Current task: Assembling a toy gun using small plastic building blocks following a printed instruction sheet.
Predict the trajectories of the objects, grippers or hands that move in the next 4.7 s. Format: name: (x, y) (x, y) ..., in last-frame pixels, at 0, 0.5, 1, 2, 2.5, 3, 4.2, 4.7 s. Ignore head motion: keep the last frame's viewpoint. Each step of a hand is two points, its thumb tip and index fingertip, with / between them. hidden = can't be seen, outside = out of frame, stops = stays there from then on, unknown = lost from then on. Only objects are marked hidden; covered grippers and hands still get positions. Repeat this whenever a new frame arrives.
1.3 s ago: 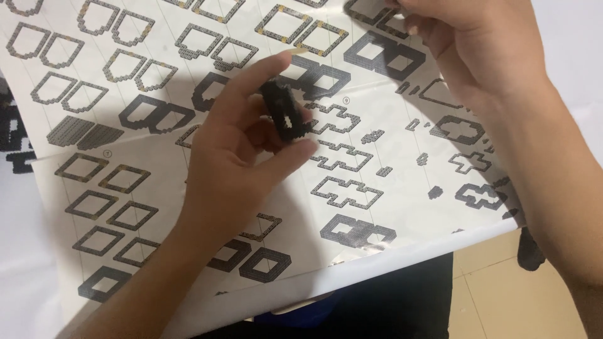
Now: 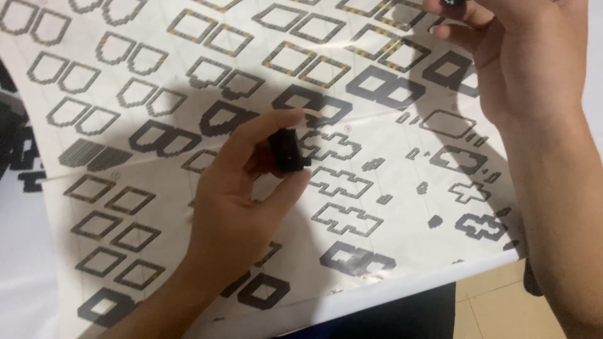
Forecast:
black building-block piece: (287, 151) (288, 150) (287, 152) (253, 127) (277, 131) (284, 133) (283, 142) (290, 144)
gray and black building-block piece: (453, 7) (445, 13) (399, 47) (318, 106) (310, 116) (308, 125) (312, 135) (317, 139)
left hand: (304, 176)/(299, 122) (301, 171)/(296, 120) (294, 173)/(300, 129) (280, 156)/(235, 98) (295, 159)/(266, 98) (304, 158)/(274, 97) (302, 168)/(280, 112) (306, 175)/(291, 116)

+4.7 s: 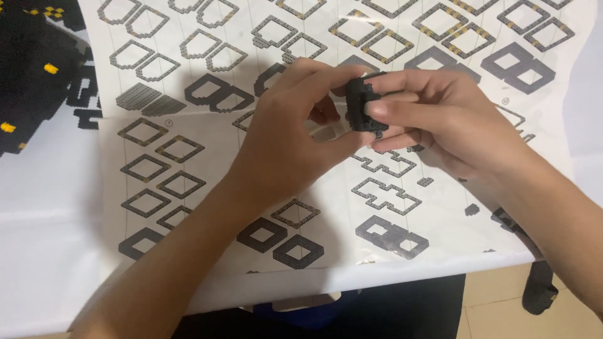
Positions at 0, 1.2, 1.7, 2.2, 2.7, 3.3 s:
black building-block piece: (357, 105) (369, 99) (370, 96) (363, 91) (365, 98) (355, 91)
gray and black building-block piece: (375, 107) hidden hidden (373, 122) (379, 113) hidden
left hand: (365, 138)/(365, 74) (354, 113)/(363, 70) (367, 126)/(359, 61) (360, 120)/(358, 68) (362, 125)/(359, 63) (341, 94)/(345, 52)
right hand: (375, 113)/(357, 94) (384, 112)/(357, 86) (384, 113)/(356, 77) (375, 108)/(365, 99) (379, 114)/(373, 94) (393, 101)/(378, 68)

